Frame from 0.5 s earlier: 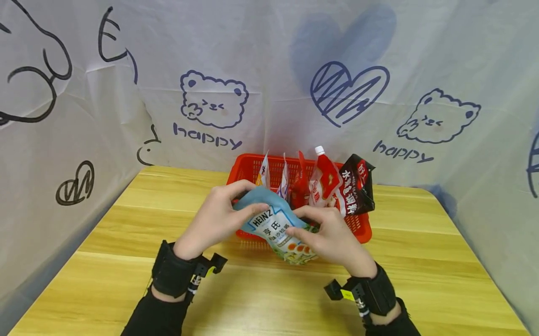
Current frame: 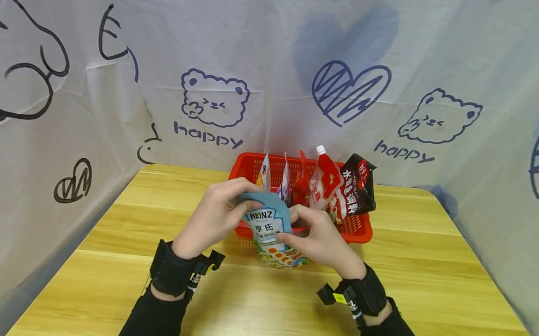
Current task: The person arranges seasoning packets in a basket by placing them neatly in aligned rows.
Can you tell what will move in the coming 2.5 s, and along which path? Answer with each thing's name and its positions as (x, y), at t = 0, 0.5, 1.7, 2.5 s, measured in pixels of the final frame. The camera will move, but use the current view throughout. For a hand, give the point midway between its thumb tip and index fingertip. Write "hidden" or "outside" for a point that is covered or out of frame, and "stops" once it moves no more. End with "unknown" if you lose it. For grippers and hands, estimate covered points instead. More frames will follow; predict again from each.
light blue Heinz salad dressing pouch: (271, 231) (263, 222) (237, 173) (243, 178)
left hand: (262, 201) (251, 190) (232, 138) (237, 151)

